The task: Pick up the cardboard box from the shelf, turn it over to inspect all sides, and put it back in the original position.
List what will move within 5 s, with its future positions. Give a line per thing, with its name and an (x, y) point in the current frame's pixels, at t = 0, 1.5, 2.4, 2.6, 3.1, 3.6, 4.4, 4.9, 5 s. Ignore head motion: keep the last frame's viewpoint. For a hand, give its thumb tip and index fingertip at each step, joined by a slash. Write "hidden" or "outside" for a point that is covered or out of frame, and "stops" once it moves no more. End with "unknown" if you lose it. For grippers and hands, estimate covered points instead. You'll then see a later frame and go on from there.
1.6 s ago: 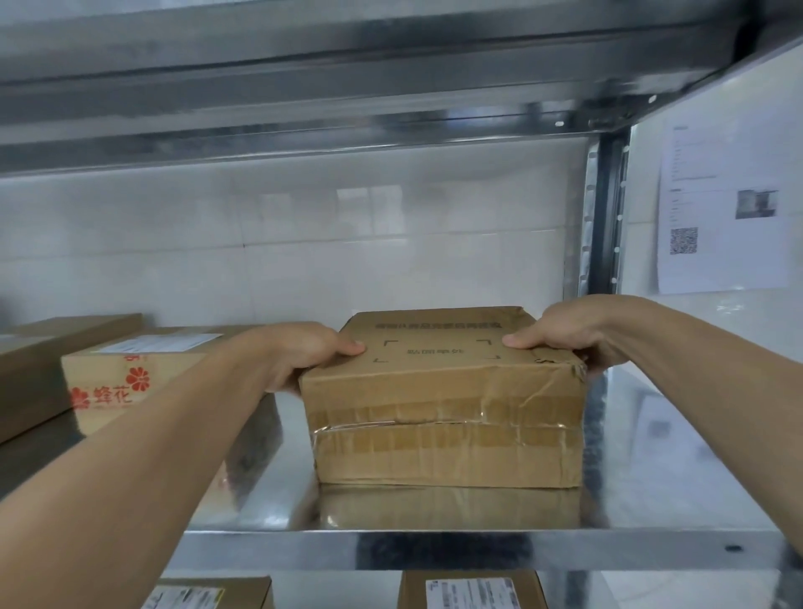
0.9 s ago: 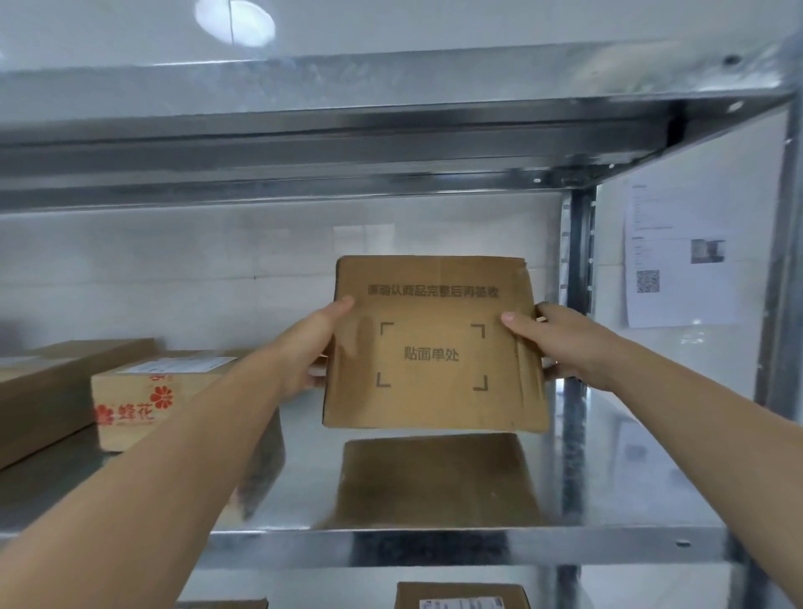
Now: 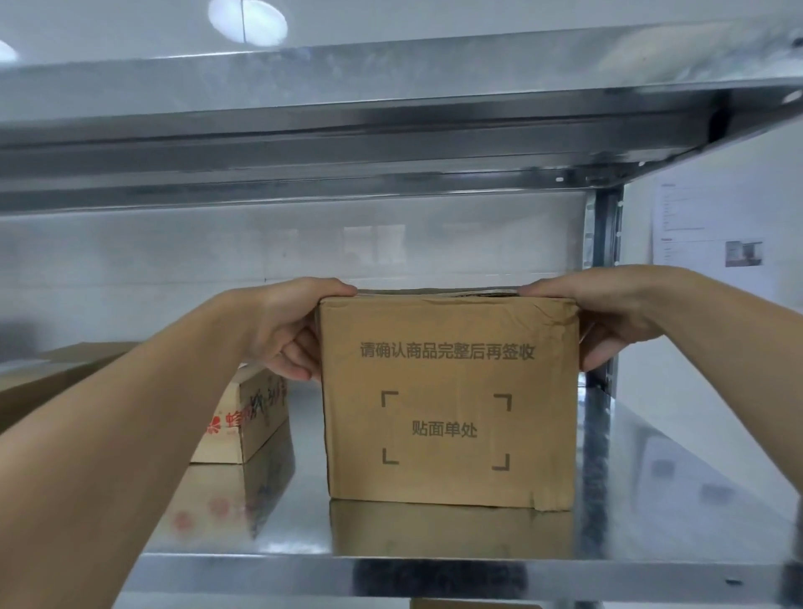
taped cardboard box with printed corner marks: (449, 399) (478, 354) (445, 376) (442, 376) (449, 377) (474, 338) (437, 390) (445, 326) (449, 350)
left hand: (358, 295)/(343, 345) (351, 332)/(350, 367) (368, 262)/(359, 284) (369, 275)/(365, 293) (371, 259)/(367, 286) (347, 316)/(351, 369) (355, 307)/(347, 326) (356, 289)/(360, 313) (346, 298)/(354, 336)
right hand: (516, 299)/(531, 336) (584, 325)/(578, 350) (518, 228)/(517, 289) (489, 275)/(494, 295) (501, 278)/(499, 292) (587, 331)/(570, 337) (514, 306)/(514, 332) (547, 270)/(537, 298) (571, 278)/(552, 316)

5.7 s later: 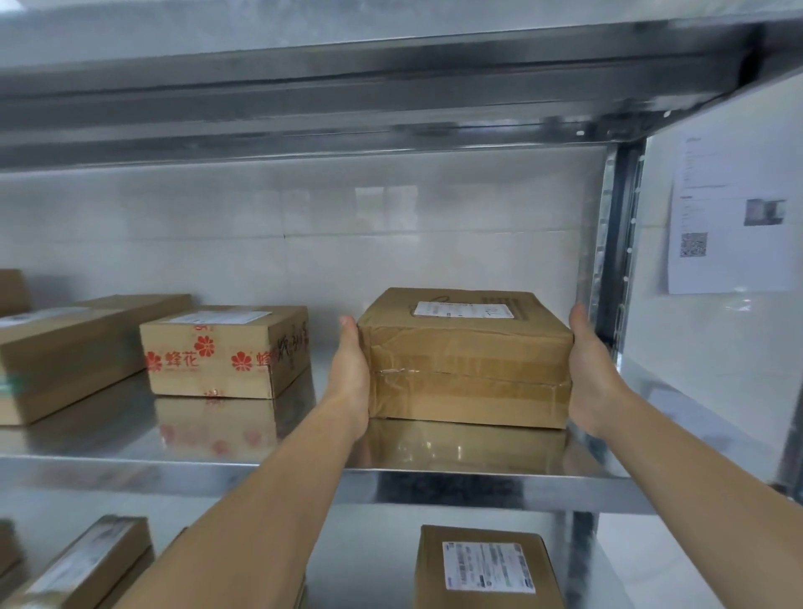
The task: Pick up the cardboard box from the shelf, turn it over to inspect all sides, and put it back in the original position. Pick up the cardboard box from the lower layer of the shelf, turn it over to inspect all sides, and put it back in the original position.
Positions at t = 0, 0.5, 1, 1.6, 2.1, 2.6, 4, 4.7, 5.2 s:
left hand: (346, 313)/(396, 330) (281, 274)/(290, 280) outside outside outside outside outside outside outside
right hand: (575, 296)/(534, 323) (450, 233)/(432, 242) outside outside outside outside outside outside outside

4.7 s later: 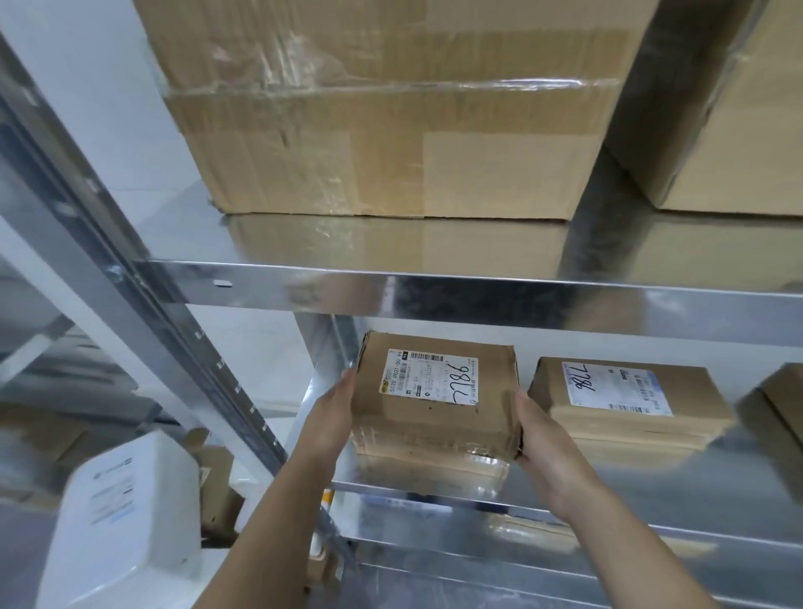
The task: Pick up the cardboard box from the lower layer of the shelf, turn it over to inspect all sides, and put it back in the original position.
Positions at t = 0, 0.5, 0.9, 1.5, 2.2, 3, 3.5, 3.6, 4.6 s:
small FuLuWa cardboard box: (434, 397) (431, 400) (425, 399) (426, 400) (426, 395) (424, 401) (425, 402) (427, 398) (405, 412)
left hand: (345, 369)/(367, 381) (338, 370)/(356, 377) (318, 388)/(353, 394) (331, 383)/(355, 387) (335, 373)/(357, 378) (313, 371)/(350, 373) (317, 384)/(350, 382) (310, 380)/(344, 377) (364, 444)/(383, 433)
right hand: (515, 384)/(495, 395) (543, 378)/(515, 381) (536, 392)/(504, 399) (524, 399)/(499, 388) (522, 390)/(491, 386) (528, 374)/(503, 376) (508, 378)/(503, 404) (505, 387)/(512, 409) (482, 410)/(473, 392)

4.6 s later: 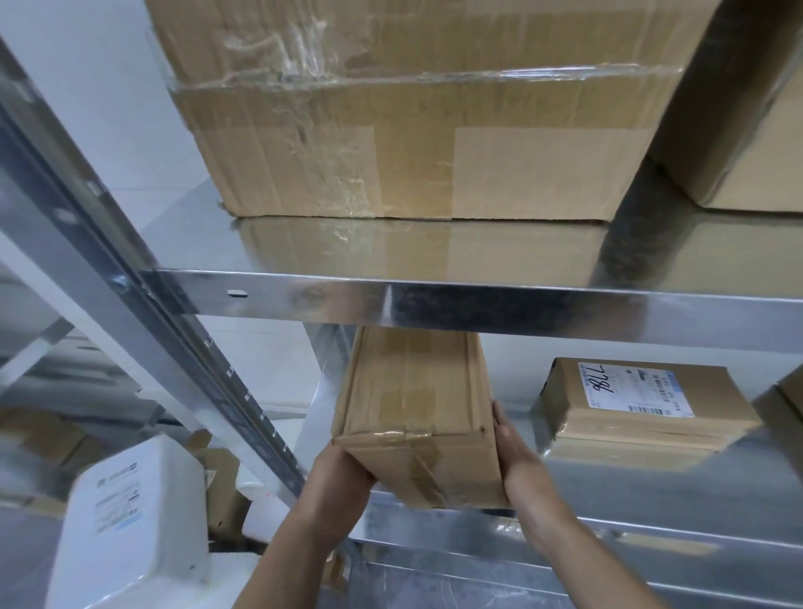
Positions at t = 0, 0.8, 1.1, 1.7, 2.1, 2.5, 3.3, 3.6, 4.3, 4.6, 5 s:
small FuLuWa cardboard box: (419, 417) (431, 427) (440, 454) (427, 453) (437, 444) (437, 462) (450, 436) (460, 429) (429, 414) (425, 408) (425, 404)
left hand: (378, 451)/(398, 439) (369, 418)/(404, 421) (361, 394)/(386, 382) (380, 433)/(383, 404) (373, 451)/(380, 419) (362, 403)/(387, 387) (385, 425)/(394, 393) (369, 424)/(365, 398) (336, 396)/(355, 394) (353, 387)/(350, 380) (355, 386)/(353, 383)
right hand: (500, 415)/(488, 395) (493, 408)/(468, 408) (481, 413)/(456, 428) (478, 423)/(461, 401) (492, 413)/(470, 392) (501, 405)/(481, 384) (518, 402)/(498, 388) (535, 402)/(511, 386) (512, 406)/(488, 411) (497, 378)/(490, 398) (480, 393)/(496, 404)

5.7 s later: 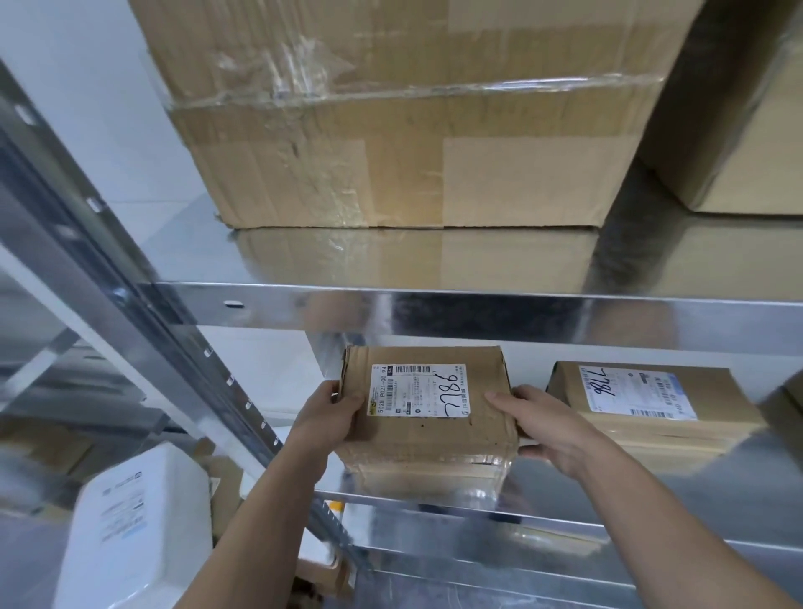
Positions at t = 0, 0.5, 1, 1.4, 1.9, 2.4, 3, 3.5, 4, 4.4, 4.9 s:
small FuLuWa cardboard box: (427, 407) (421, 419) (432, 421) (434, 425) (435, 425) (432, 411) (436, 415) (436, 417) stops
left hand: (354, 392)/(354, 387) (333, 391)/(337, 381) (363, 393)/(367, 403) (367, 401)/(366, 405) (363, 401)/(367, 405) (361, 391)/(358, 383) (369, 396)/(367, 397) (366, 407)/(370, 405) (368, 404)/(370, 407) (359, 414)/(363, 427) (360, 352)/(381, 344)
right hand: (482, 387)/(492, 399) (518, 373)/(498, 385) (485, 391)/(491, 388) (478, 395)/(485, 398) (481, 398)/(485, 400) (528, 362)/(514, 376) (483, 393)/(501, 384) (484, 404)/(500, 387) (484, 405)/(519, 360) (490, 388)/(503, 366) (501, 376)/(482, 410)

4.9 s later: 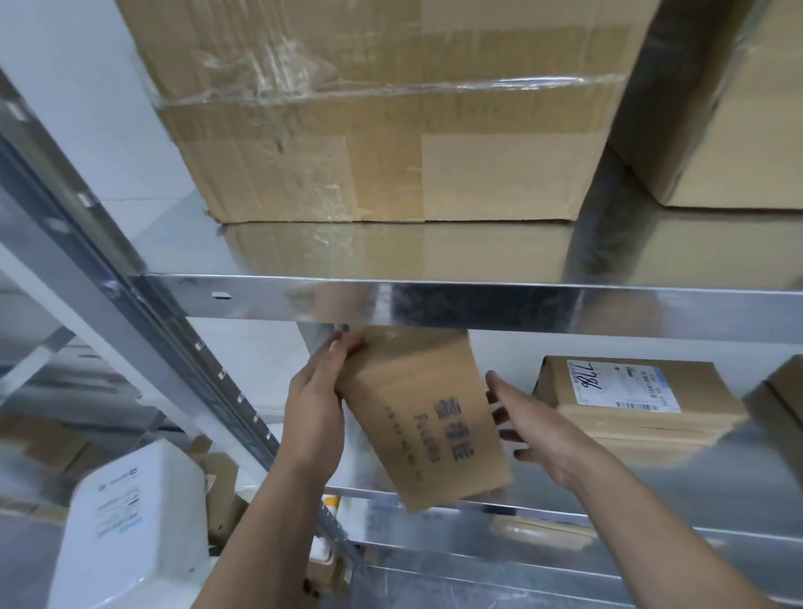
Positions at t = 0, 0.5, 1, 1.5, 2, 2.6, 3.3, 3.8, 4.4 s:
small FuLuWa cardboard box: (423, 414) (421, 412) (423, 415) (421, 405) (435, 410) (425, 417) (442, 404) (440, 407) (425, 408)
left hand: (350, 346)/(370, 338) (382, 363)/(373, 344) (384, 368)/(381, 367) (325, 372)/(351, 368) (363, 364)/(380, 385) (358, 387)/(360, 401) (349, 402)/(371, 416) (367, 372)/(399, 389) (395, 351)/(388, 364)
right hand: (489, 369)/(471, 403) (460, 345)/(454, 358) (449, 368)/(457, 363) (498, 382)/(483, 400) (496, 379)/(499, 400) (477, 391)/(497, 403) (524, 375)/(504, 382) (481, 355)/(480, 346) (449, 358)/(459, 345)

